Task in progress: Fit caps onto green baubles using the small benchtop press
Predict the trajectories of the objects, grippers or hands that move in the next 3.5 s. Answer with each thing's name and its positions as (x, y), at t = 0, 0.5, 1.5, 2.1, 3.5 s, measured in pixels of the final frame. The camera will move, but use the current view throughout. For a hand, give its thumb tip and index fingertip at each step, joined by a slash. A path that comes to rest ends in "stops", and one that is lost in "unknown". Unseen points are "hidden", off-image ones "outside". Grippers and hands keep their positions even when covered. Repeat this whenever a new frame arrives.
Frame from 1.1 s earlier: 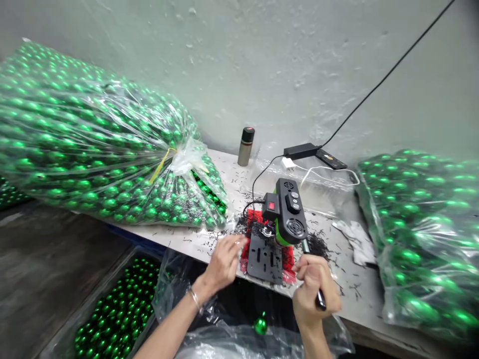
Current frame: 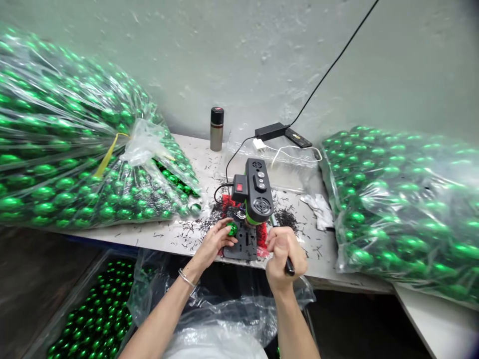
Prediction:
black press lever handle: (287, 261) (290, 260) (267, 264) (283, 261) (280, 262)
green bauble: (233, 229) (236, 229) (244, 232) (250, 274) hidden
left hand: (232, 227)/(233, 220) (241, 231)/(237, 222) (245, 237)/(246, 227) (217, 238)/(224, 222) (225, 235)/(223, 218)
right hand: (279, 238)/(270, 253) (280, 235)/(270, 250) (263, 255)/(255, 259) (277, 240)/(267, 256) (273, 245)/(263, 256)

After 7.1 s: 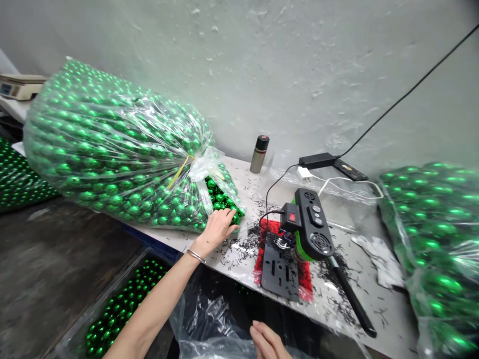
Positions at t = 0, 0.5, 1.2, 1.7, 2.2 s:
green bauble: (235, 218) (243, 224) (245, 234) (265, 255) (266, 261)
left hand: (236, 223)/(236, 213) (248, 228)/(244, 219) (250, 235)/(247, 230) (270, 255)/(262, 250) (270, 265)/(265, 252)

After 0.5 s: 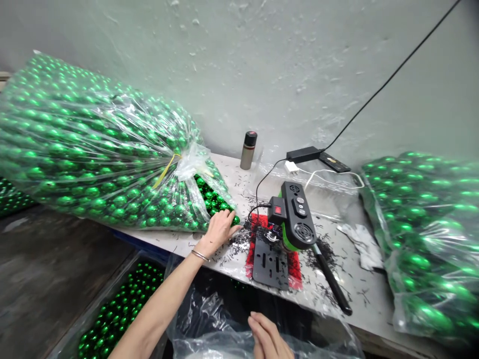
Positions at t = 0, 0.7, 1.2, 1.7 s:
green bauble: (235, 220) (236, 230) (256, 249) (257, 254)
left hand: (240, 224)/(236, 215) (240, 231)/(238, 226) (261, 248)/(254, 244) (261, 258)/(256, 246)

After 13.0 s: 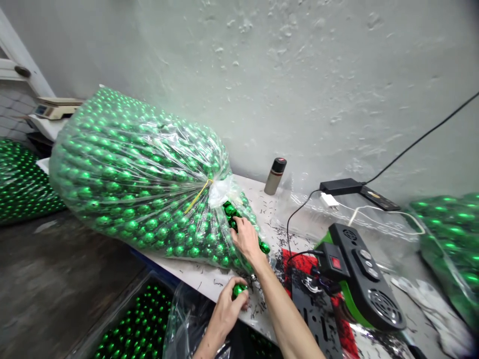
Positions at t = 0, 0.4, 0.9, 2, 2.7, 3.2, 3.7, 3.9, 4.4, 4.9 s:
green bauble: (239, 291) (241, 294) (245, 299) (243, 297) (234, 291) (244, 300) (251, 293) (262, 309) (284, 339) (305, 308)
handful of green baubles: hidden hidden (239, 217) (260, 250) hidden hidden hidden hidden hidden hidden
left hand: (250, 290)/(247, 286) (250, 291)/(249, 288) (250, 298)/(252, 293) (250, 295)/(250, 290) (235, 282)/(239, 275) (245, 295)/(244, 281) (252, 287)/(252, 272) (261, 303)/(264, 287) (295, 348)/(285, 312) (316, 318)/(307, 306)
right hand: (233, 228)/(233, 218) (245, 221)/(243, 219) (238, 219)/(240, 209) (265, 246)/(252, 233) unknown

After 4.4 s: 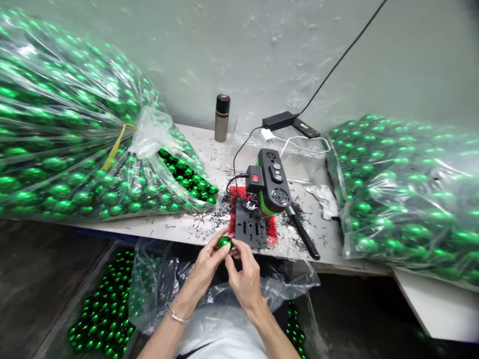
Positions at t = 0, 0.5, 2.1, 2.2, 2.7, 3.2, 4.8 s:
black press lever handle: (305, 236) (305, 236) (276, 250) (283, 254) (302, 252) (299, 252) (277, 251)
green bauble: (225, 243) (244, 221) (252, 225) (254, 224) (230, 272) hidden hidden
green bauble: hidden hidden hidden hidden hidden (202, 185) (253, 224)
left hand: (230, 245)/(229, 228) (250, 224)/(247, 220) (256, 228)/(253, 218) (256, 228)/(253, 218) (231, 241)/(229, 224) (209, 185)/(204, 180) (256, 230)/(253, 219)
right hand: (231, 254)/(230, 238) (253, 283)/(248, 268) (275, 248)/(268, 251) (282, 246)/(273, 251) (294, 233)/(288, 249) (291, 234)/(285, 250) (278, 249)/(269, 252)

